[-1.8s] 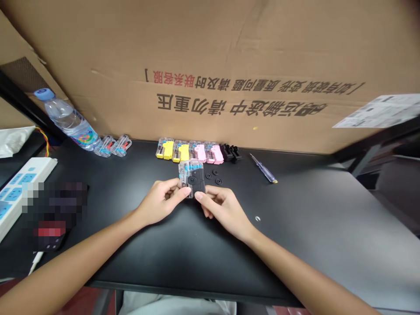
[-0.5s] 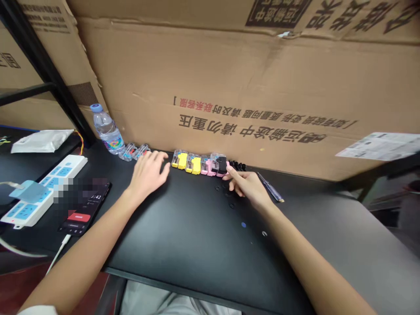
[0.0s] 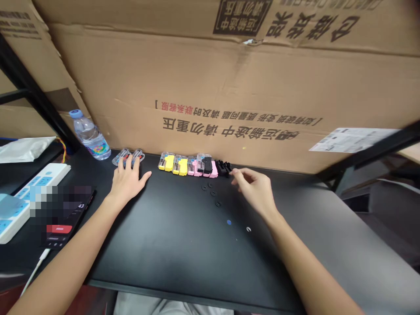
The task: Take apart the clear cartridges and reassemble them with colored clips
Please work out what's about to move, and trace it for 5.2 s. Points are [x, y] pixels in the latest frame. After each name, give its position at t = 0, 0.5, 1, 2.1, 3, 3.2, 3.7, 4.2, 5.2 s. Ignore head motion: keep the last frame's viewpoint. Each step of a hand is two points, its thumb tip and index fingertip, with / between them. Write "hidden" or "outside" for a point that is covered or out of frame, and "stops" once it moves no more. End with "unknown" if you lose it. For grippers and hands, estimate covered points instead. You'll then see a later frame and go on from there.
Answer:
clear cartridge with red and blue insert: [137, 157] [158, 186] [156, 179] stops
black plastic clip: [227, 168] [231, 170] [202, 187] [182, 202] [184, 205] stops
small round black cap: [204, 187] [204, 187] hidden [195, 196] [189, 201] [189, 201] [186, 199] hidden hidden
small round black cap: [211, 185] [211, 185] [211, 185] [211, 185] hidden hidden [211, 186] [193, 197] [190, 203]
left hand: [148, 171]/[139, 158] [162, 185]/[154, 188] [194, 207]/[190, 179] [186, 215]/[184, 190] [186, 218]/[190, 195] [187, 219]/[191, 195] [184, 216]/[189, 194] [180, 216]/[188, 198] [181, 209]/[194, 194]
right hand: [233, 170]/[230, 176] [233, 178]/[233, 175] [205, 190]/[208, 178] [199, 200]/[191, 198] [187, 200]/[191, 194] [187, 198]/[193, 194] [210, 187]/[206, 184] [200, 200]/[191, 196] [191, 203]/[191, 191]

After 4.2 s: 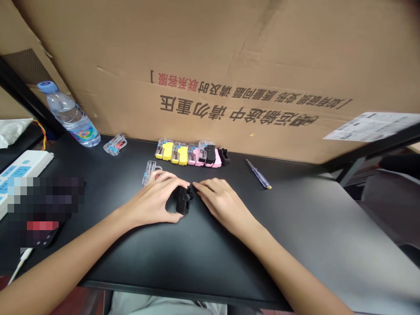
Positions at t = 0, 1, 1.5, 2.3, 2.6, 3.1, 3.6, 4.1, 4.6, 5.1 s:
clear cartridge with red and blue insert: [151, 171] [151, 171] [151, 171] [151, 171] [151, 171] [151, 171] [151, 171] [153, 177] [167, 187] [171, 187]
black plastic clip: [182, 200] [183, 199] [185, 199] [189, 205] [189, 202] [190, 204] [195, 186] [196, 190] [192, 191] [196, 190]
small round black cap: [192, 188] [190, 196] [191, 195] [195, 203] [195, 202] [195, 201] [200, 184] hidden hidden hidden
left hand: [178, 210]/[187, 190] [180, 203]/[195, 186] [180, 201]/[196, 183] [183, 204]/[200, 194] [186, 204]/[200, 185] [187, 210]/[197, 191] [172, 180]/[173, 164] [161, 191]/[154, 167] [174, 195]/[175, 180] [172, 196]/[176, 172]
right hand: [200, 192]/[190, 188] [192, 196]/[191, 183] [194, 196]/[193, 189] [194, 195]/[198, 183] [195, 194]/[198, 182] [194, 194]/[195, 181] [190, 196]/[197, 195] [194, 191]/[197, 185] [193, 197]/[192, 188] [189, 198]/[201, 194]

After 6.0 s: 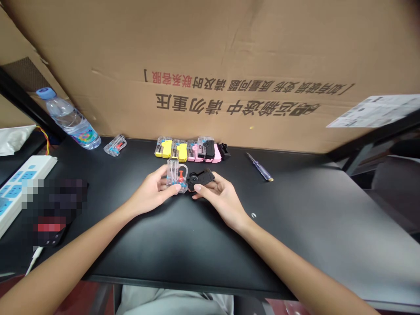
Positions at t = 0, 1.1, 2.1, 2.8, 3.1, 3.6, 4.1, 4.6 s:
clear cartridge with red and blue insert: [177, 175] [182, 180] stops
left hand: [184, 186]/[183, 171] [186, 191]/[186, 175] [188, 189]/[185, 176] [187, 190]/[186, 175] [187, 190]/[185, 175] stops
right hand: [193, 184]/[196, 180] [191, 187]/[197, 170] [189, 185]/[198, 176] [189, 186]/[194, 178] [188, 188]/[194, 179] [187, 188]/[194, 181] stops

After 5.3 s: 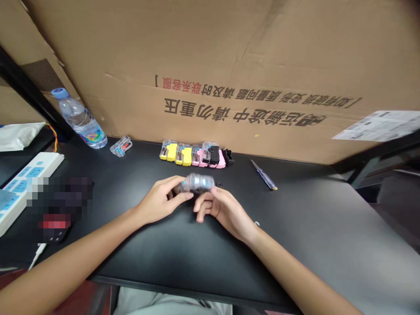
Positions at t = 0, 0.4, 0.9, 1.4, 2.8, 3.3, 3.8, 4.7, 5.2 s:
clear cartridge with red and blue insert: [190, 183] [185, 175] [189, 173] [189, 178] [190, 151] stops
clear cartridge with red and blue insert: [121, 146] [121, 146] [121, 146] [121, 146] [121, 146] [132, 150] [164, 174] [169, 169] [169, 169]
black plastic clip: [205, 183] [205, 182] [204, 179] [198, 186] [198, 154] stops
black plastic clip: [228, 157] [228, 157] [228, 157] [228, 157] [228, 157] [228, 157] [228, 158] [196, 193] [192, 196]
left hand: [191, 195]/[193, 188] [182, 182]/[175, 195] [184, 187]/[178, 197] [191, 195]/[181, 204] [147, 164]/[145, 150] [141, 162]/[137, 151] [171, 178]/[170, 176] [200, 212]/[197, 177] [189, 211]/[190, 186]
right hand: [205, 187]/[194, 192] [207, 184]/[206, 188] [205, 185]/[203, 192] [195, 195]/[207, 210] [220, 157]/[217, 167] [199, 178]/[191, 172] [229, 169]/[227, 158] [198, 198]/[201, 179] [222, 186]/[219, 181]

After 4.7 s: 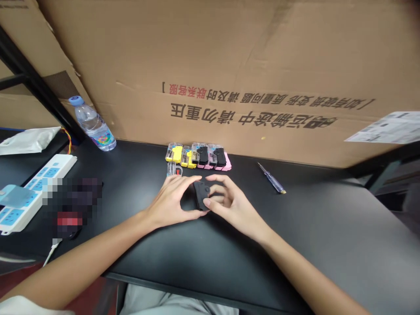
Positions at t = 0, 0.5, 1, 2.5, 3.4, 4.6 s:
black plastic clip: [201, 194] [198, 197] [196, 198] [197, 201] stops
small round black cap: [226, 186] [226, 186] [210, 193] [202, 197] [200, 195] hidden
small round black cap: [231, 199] [231, 199] [231, 199] [231, 199] [231, 199] [208, 198]
left hand: [206, 213]/[203, 178] [195, 213]/[196, 187] [193, 213]/[195, 186] [197, 214]/[202, 191] [198, 213]/[199, 187] [195, 207]/[206, 195]
right hand: [204, 199]/[207, 181] [228, 188]/[225, 183] [214, 195]/[206, 193] [201, 196]/[203, 196] [236, 187]/[237, 188] [209, 197]/[208, 195]

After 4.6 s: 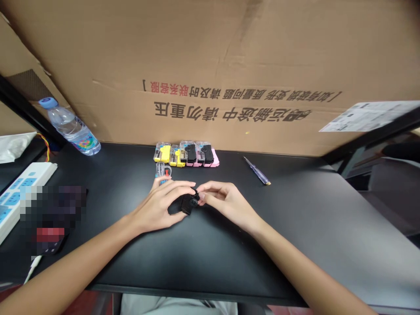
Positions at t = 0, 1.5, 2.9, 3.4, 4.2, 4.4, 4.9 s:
clear cartridge with red and blue insert: [163, 171] [163, 171] [163, 171] [163, 171] [170, 183] stops
black plastic clip: [186, 203] [187, 205] [187, 205] [188, 206] [193, 197] [189, 193] [197, 196]
small round black cap: [196, 197] [196, 203] [196, 204] [196, 204] [197, 192] [192, 187] hidden
left hand: [185, 207]/[194, 195] [186, 205]/[196, 198] [185, 205]/[196, 199] [186, 206]/[197, 199] [167, 182]/[170, 174] [172, 184]/[168, 166] [176, 194]/[170, 168]
right hand: [196, 196]/[196, 194] [196, 196]/[193, 198] [195, 196]/[192, 198] [195, 196]/[190, 197] [200, 186]/[197, 181] [200, 186]/[198, 181] [192, 202]/[187, 188]

